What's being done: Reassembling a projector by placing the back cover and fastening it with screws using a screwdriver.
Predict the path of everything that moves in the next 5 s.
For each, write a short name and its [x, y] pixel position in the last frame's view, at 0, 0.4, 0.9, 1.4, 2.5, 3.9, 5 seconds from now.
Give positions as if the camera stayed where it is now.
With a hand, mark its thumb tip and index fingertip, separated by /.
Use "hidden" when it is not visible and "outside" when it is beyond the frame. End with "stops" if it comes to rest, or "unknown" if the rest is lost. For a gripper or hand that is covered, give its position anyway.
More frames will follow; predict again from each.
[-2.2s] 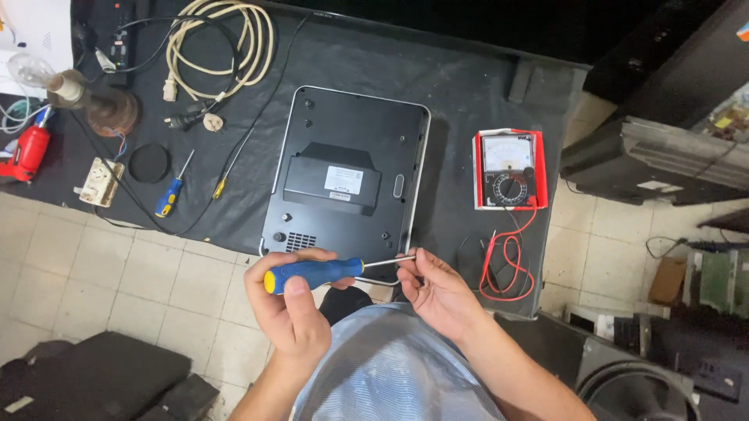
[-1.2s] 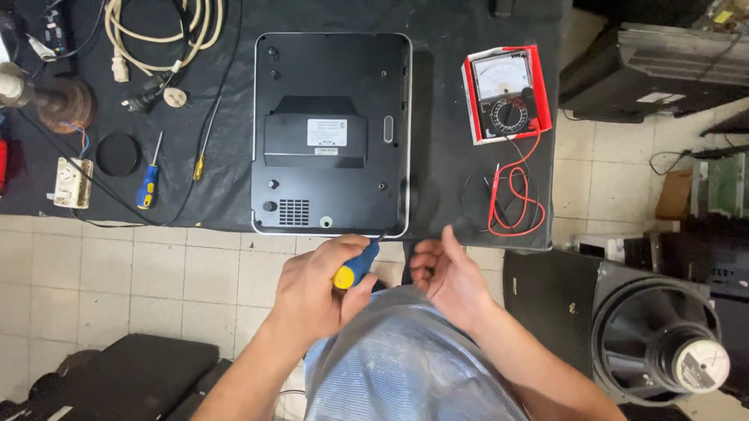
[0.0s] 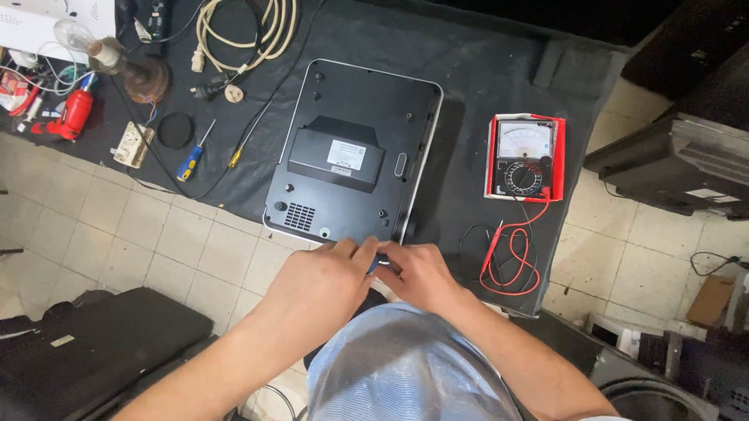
large blue and yellow screwdriver: [374, 262] [382, 262] [379, 257] [383, 256] [388, 260] stops
left hand: [378, 276]/[363, 254] [341, 271]/[375, 249] [386, 269]/[357, 272] [381, 273]/[356, 269] [353, 279]/[370, 251] [354, 273]/[383, 243] [349, 275]/[374, 251]
right hand: [374, 269]/[377, 255] [378, 262]/[373, 251] [389, 266]/[367, 251] [390, 266]/[365, 247] [385, 262]/[389, 259] [383, 266]/[377, 255] [389, 265]/[392, 263]

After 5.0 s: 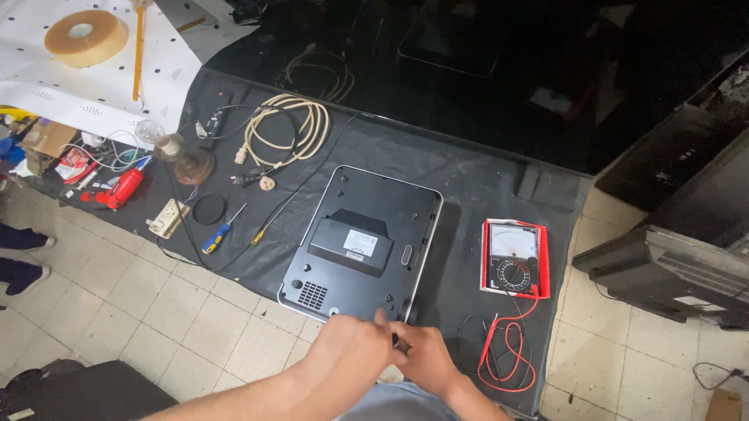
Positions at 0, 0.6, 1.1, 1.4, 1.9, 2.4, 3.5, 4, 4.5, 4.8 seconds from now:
large blue and yellow screwdriver: [398, 343] [397, 342] [395, 338] [398, 340] [364, 336] [172, 272] [250, 322] [256, 342] [284, 327] [299, 325]
left hand: [356, 353]/[381, 331] [366, 360]/[374, 371] [361, 364]/[379, 364] [357, 368]/[368, 378] [329, 347]/[334, 345] [150, 226]/[179, 236] [222, 313]/[212, 293] [248, 341]/[236, 314] [301, 338]/[295, 315] [314, 334]/[311, 310]
right hand: [393, 347]/[396, 344] [398, 341]/[403, 352] [405, 348]/[389, 347] [398, 348]/[384, 345] [458, 338]/[459, 311] [376, 351]/[364, 348] [339, 346]/[336, 342] [339, 337]/[333, 353] [373, 346]/[342, 368] [359, 344]/[349, 344]

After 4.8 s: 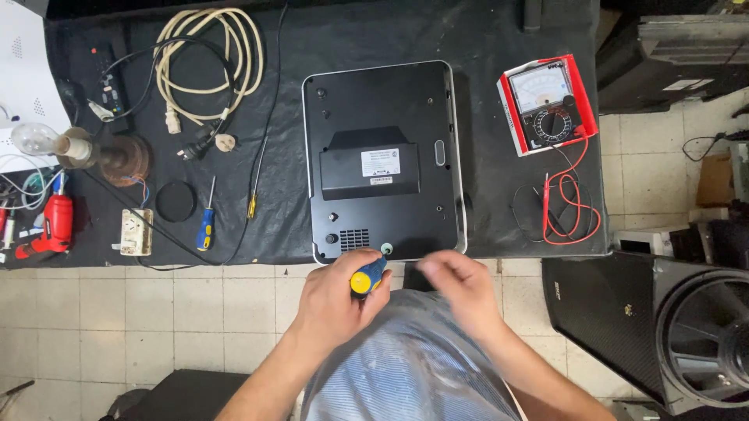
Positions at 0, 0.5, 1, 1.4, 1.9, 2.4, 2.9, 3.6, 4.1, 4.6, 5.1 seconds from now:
large blue and yellow screwdriver: [369, 276] [383, 257] [387, 249] [402, 259] [397, 251] [403, 257] [393, 253] [400, 253] stops
left hand: [389, 278]/[374, 255] [408, 281]/[379, 239] [362, 276]/[380, 266] [373, 282]/[378, 260] [363, 272]/[377, 282] [368, 274]/[381, 261] [361, 275]/[379, 266] [392, 273]/[384, 260] [377, 271]/[393, 280] [366, 273]/[382, 283] [368, 273]/[383, 280]
right hand: [432, 264]/[419, 268] [389, 264]/[388, 245] [390, 267]/[388, 249] [394, 262]/[396, 261] [401, 263]/[392, 245] [406, 259]/[388, 248] [405, 256]/[399, 257] [411, 261]/[389, 250] [403, 261]/[390, 249] [401, 255]/[389, 255] [406, 258]/[391, 258]

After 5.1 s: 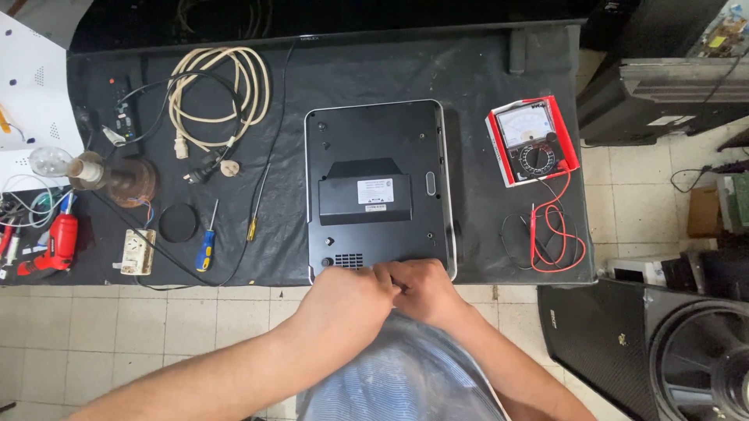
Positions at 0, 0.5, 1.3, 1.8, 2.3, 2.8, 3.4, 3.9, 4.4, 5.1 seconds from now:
large blue and yellow screwdriver: [396, 285] [399, 286] [397, 286] [364, 277] [378, 290] [226, 251] [197, 293] [221, 287] [223, 279] [236, 285]
left hand: [362, 298]/[376, 306] [362, 302]/[370, 303] [366, 293]/[385, 269] [338, 303]/[348, 306] [378, 305]/[378, 275] [227, 250]/[221, 222] [164, 285]/[165, 273] [195, 280]/[194, 264] [177, 270]/[190, 257] [171, 279]/[188, 265]
right hand: [399, 285]/[384, 284] [401, 286]/[405, 290] [403, 285]/[409, 291] [474, 267]/[471, 243] [430, 289]/[440, 254] [424, 269]/[412, 264] [369, 272]/[361, 287] [396, 274]/[396, 283] [395, 249]/[389, 282] [329, 289]/[326, 278]

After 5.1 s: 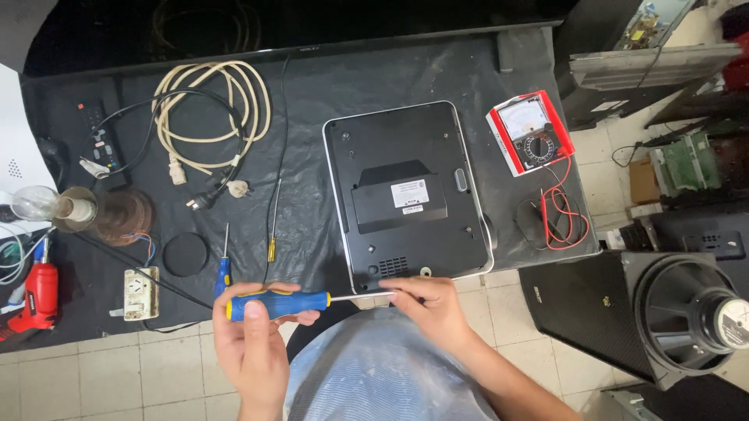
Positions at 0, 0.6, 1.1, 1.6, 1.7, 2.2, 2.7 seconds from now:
left hand: [252, 306]/[259, 290] [263, 303]/[264, 289] [274, 304]/[272, 290] stops
right hand: [392, 293]/[384, 282] [380, 308]/[382, 301] stops

